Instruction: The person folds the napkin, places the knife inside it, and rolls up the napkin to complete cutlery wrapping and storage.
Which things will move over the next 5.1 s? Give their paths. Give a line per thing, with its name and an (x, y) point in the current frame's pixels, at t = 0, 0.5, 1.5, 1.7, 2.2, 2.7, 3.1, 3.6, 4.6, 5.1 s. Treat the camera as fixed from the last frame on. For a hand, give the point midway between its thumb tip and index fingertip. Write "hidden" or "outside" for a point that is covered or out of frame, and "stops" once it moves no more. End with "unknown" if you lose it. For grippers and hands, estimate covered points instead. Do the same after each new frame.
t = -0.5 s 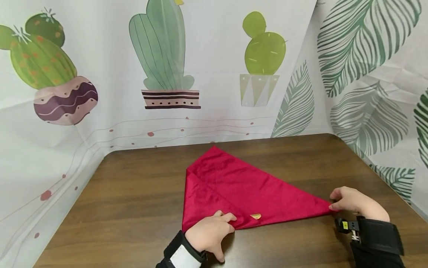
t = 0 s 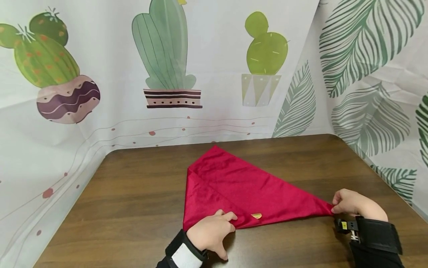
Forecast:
red cloth napkin: hidden (236, 192) (218, 186) (219, 186) stops
left hand: (227, 249) (228, 243) (243, 206) (240, 208) (207, 212) (184, 224) (179, 224) (182, 222) (197, 227) (196, 223)

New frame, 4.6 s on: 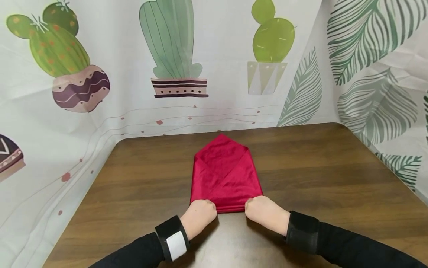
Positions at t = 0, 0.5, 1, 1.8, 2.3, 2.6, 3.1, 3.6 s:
red cloth napkin: (225, 176) (225, 176) (225, 172) (223, 171) (224, 171) (224, 170) stops
left hand: (204, 210) (204, 206) (201, 200) (198, 195) (194, 198) (192, 198) (193, 194) (196, 189)
right hand: (252, 208) (247, 204) (250, 198) (247, 192) (253, 196) (253, 193) (249, 187) (247, 183)

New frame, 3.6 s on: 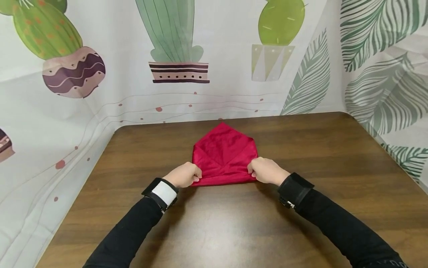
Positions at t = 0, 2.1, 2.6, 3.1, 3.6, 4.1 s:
left hand: (196, 180) (218, 172) (222, 169) (219, 173) (219, 170) (220, 169)
right hand: (248, 174) (234, 171) (230, 169) (232, 169) (229, 167) (231, 165)

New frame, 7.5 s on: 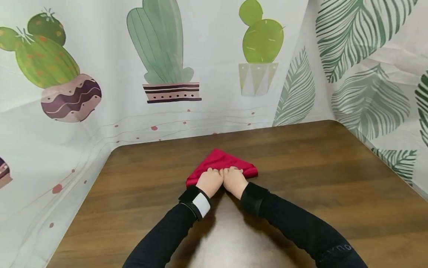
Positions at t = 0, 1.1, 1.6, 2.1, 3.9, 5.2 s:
red cloth napkin: (221, 163) (223, 166) (221, 166) (220, 167) (220, 169) (220, 176)
left hand: (217, 175) (211, 184) (211, 180) (213, 178) stops

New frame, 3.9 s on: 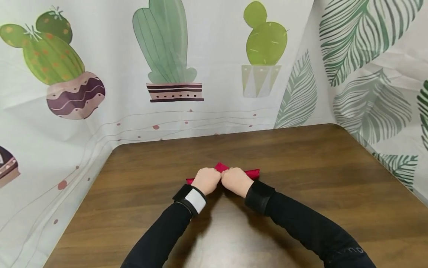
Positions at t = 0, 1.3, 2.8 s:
red cloth napkin: (221, 169) (221, 176) (222, 160)
left hand: (212, 179) (213, 176) (217, 162)
right hand: (223, 178) (224, 176) (225, 158)

